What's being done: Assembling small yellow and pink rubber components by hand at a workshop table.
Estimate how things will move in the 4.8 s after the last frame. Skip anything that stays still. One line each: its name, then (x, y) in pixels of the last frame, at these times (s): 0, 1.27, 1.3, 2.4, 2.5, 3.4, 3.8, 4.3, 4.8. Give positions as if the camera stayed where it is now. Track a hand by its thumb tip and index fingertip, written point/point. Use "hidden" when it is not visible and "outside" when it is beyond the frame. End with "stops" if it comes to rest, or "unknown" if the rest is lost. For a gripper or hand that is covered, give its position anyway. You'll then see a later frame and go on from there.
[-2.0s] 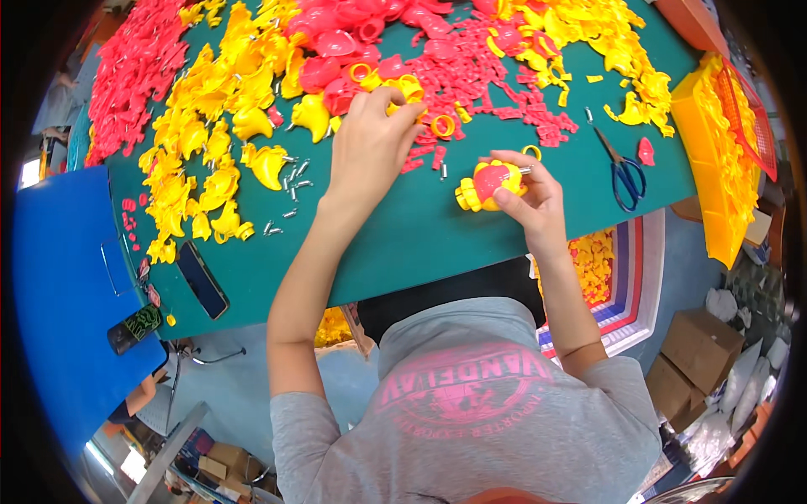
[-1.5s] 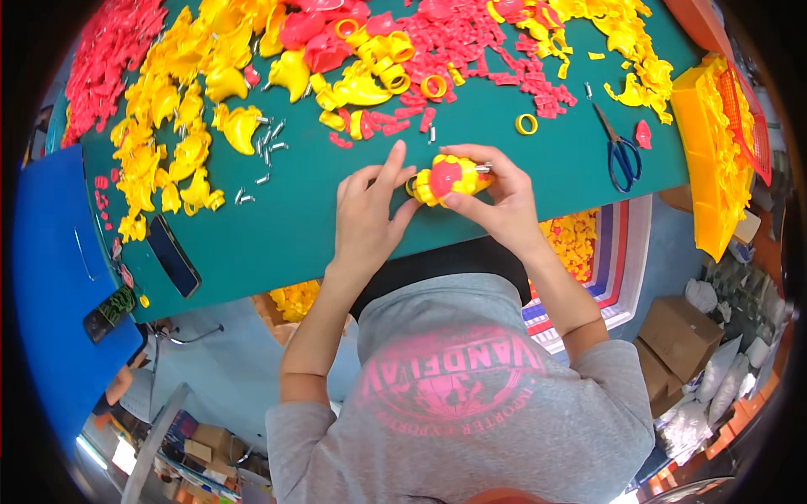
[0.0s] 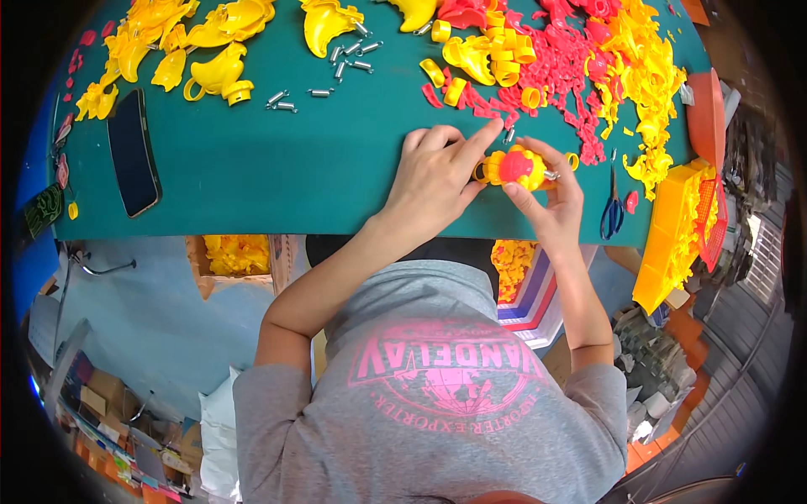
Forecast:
assembled yellow and pink toy body: (514, 168) (515, 175) (512, 175) (525, 259) hidden hidden hidden hidden hidden
yellow half shell with spring: (325, 23) (325, 23) (325, 23) (325, 23) (325, 23) (297, 38) (287, 47) (454, 178) (456, 180)
small pink strip: hidden hidden hidden hidden hidden (559, 121) (518, 160) (506, 160) (470, 154)
left hand: (478, 184)/(500, 123) (478, 184)/(499, 125) (478, 184)/(499, 126) (307, 107)/(300, 83) (296, 61)/(294, 42) (288, 17)/outside (275, 27)/(265, 18) (440, 155)/(436, 147) (443, 160)/(443, 147)
right hand: (502, 186)/(523, 145) (506, 188)/(520, 151) (504, 190)/(520, 151) (513, 266)/(521, 247) (494, 242)/(504, 229) (564, 135)/(569, 132) (520, 157)/(523, 150) (508, 172)/(519, 170) (480, 172)/(483, 166)

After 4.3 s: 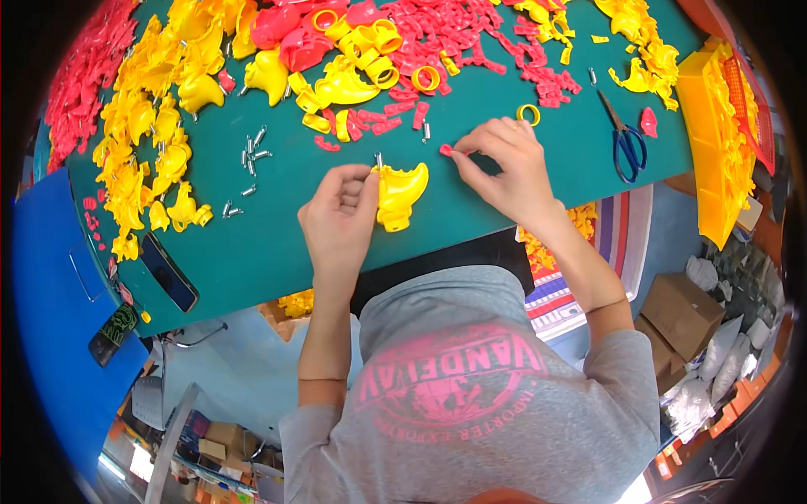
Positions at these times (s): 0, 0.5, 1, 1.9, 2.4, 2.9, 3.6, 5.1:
yellow half shell with spring: (398, 194) (403, 195) (398, 192) (402, 200) (405, 199) (406, 201) (408, 199) (442, 184)
small pink strip: (446, 150) (403, 164) (409, 173) (424, 200) hidden hidden hidden hidden
pink domed piece: hidden hidden outside (489, 65) (391, 176) (389, 179) (389, 179) (412, 182)
left hand: (374, 181)/(369, 174) (382, 182)/(375, 171) (385, 232)/(369, 208) (360, 202)/(354, 198) (363, 187)/(358, 185) (366, 188)/(360, 185) (368, 189)/(361, 187) (403, 181)/(420, 146)
right hand: (457, 160)/(464, 154) (424, 175)/(420, 170) outside (507, 69)/(499, 53) (408, 164)/(405, 154) (411, 171)/(412, 169) (410, 172)/(412, 171) (576, 123)/(577, 102)

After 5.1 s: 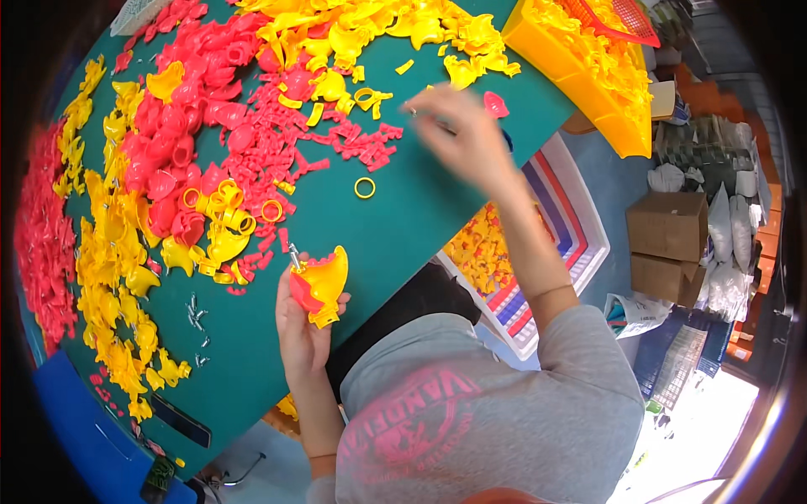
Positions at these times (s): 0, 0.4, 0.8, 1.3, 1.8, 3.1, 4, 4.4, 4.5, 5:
yellow half shell with spring: (325, 282) (288, 305) (281, 324) (300, 319) (302, 319) (306, 318) (308, 323) (309, 308) (332, 261) (349, 229)
small pink strip: hidden hidden (276, 302) hidden hidden (307, 309) hidden hidden hidden hidden
pink domed piece: (303, 292) (266, 315) (260, 337) (300, 310) (304, 310) hidden (304, 334) (302, 303) (325, 248) (340, 217)
yellow half shell: (463, 72) (375, 152) (343, 254) (320, 305) (324, 303) (296, 299) (303, 312) (295, 291) (316, 241) (339, 205)
left hand: (288, 299)/(302, 259) (262, 344)/(258, 287) (266, 372)/(250, 303) (329, 344)/(269, 296) (336, 338)/(276, 295) (307, 327)/(278, 309) (325, 332)/(291, 311) (297, 322)/(263, 296) (231, 308)/(217, 298) (259, 258)/(249, 254)
right hand: (406, 168)/(395, 151) (398, 163)/(392, 154) (369, 253)/(354, 220) (353, 360)/(295, 288) (350, 348)/(295, 291) (318, 331)/(284, 301) (321, 346)/(300, 329) (322, 303)/(302, 269) (342, 255)/(324, 221) (347, 231)/(339, 189)

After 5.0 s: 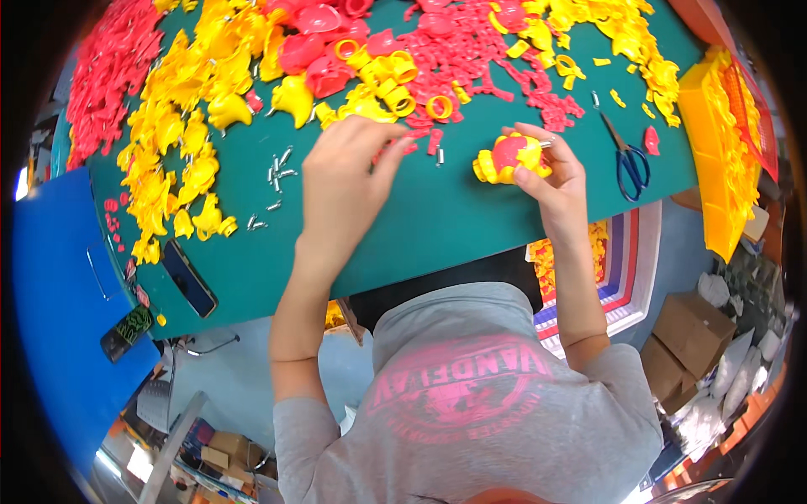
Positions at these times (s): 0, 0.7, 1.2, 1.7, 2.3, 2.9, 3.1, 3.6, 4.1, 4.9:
yellow half shell with spring: (511, 169) (524, 172) (458, 212) (478, 214) hidden hidden hidden hidden hidden hidden
pink domed piece: (508, 152) (523, 155) (443, 203) (463, 207) hidden hidden hidden hidden hidden hidden
yellow half shell: (511, 141) (524, 143) (456, 196) (477, 198) hidden hidden hidden hidden hidden hidden
yellow ring: (439, 107) (446, 135) (428, 208) (445, 212) hidden hidden hidden hidden hidden hidden
yellow half shell with spring: hidden hidden hidden hidden hidden hidden hidden hidden (164, 141) (406, 204)
left hand: (401, 146)/(394, 136) (446, 155)/(448, 108) (439, 218)/(427, 166) (424, 177)/(413, 166) (443, 174)/(443, 156) (188, 175)/(184, 177) (201, 174)/(195, 177) (215, 115)/(199, 128) (171, 154)/(172, 156) (389, 231)/(394, 220)
right hand: (513, 169)/(516, 127) (523, 177)/(529, 130) (453, 229)/(445, 185) (474, 237)/(474, 190) (548, 231)/(556, 225) (509, 286)/(515, 281) (484, 270)/(490, 265) (446, 267)/(443, 258) (487, 109)/(491, 98) (482, 152)/(485, 140)

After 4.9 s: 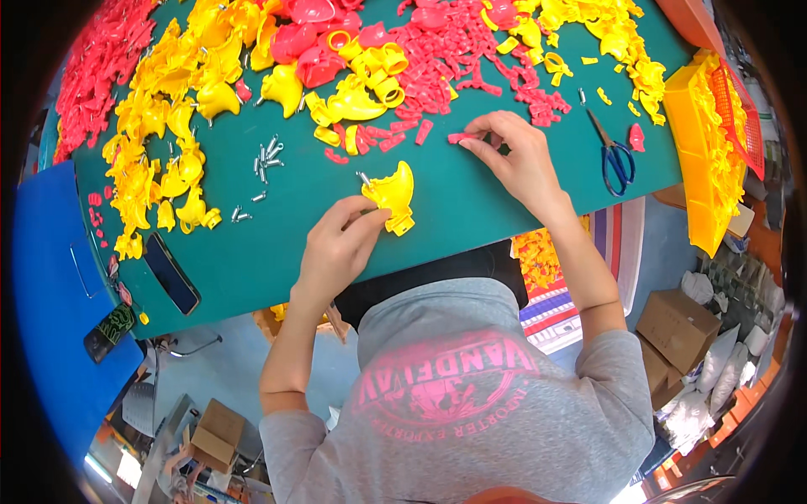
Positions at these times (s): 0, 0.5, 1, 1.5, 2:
small pink strip: (462, 137) (453, 171) (408, 183) (404, 182) (413, 188)
left hand: (375, 224)/(380, 212) (374, 202)/(360, 186) (386, 200)/(377, 185) (383, 201)/(376, 184) (386, 238)/(376, 215)
right hand: (469, 145)/(472, 134) (467, 167)/(465, 156) (428, 190)/(424, 183) (426, 198)/(416, 189) outside

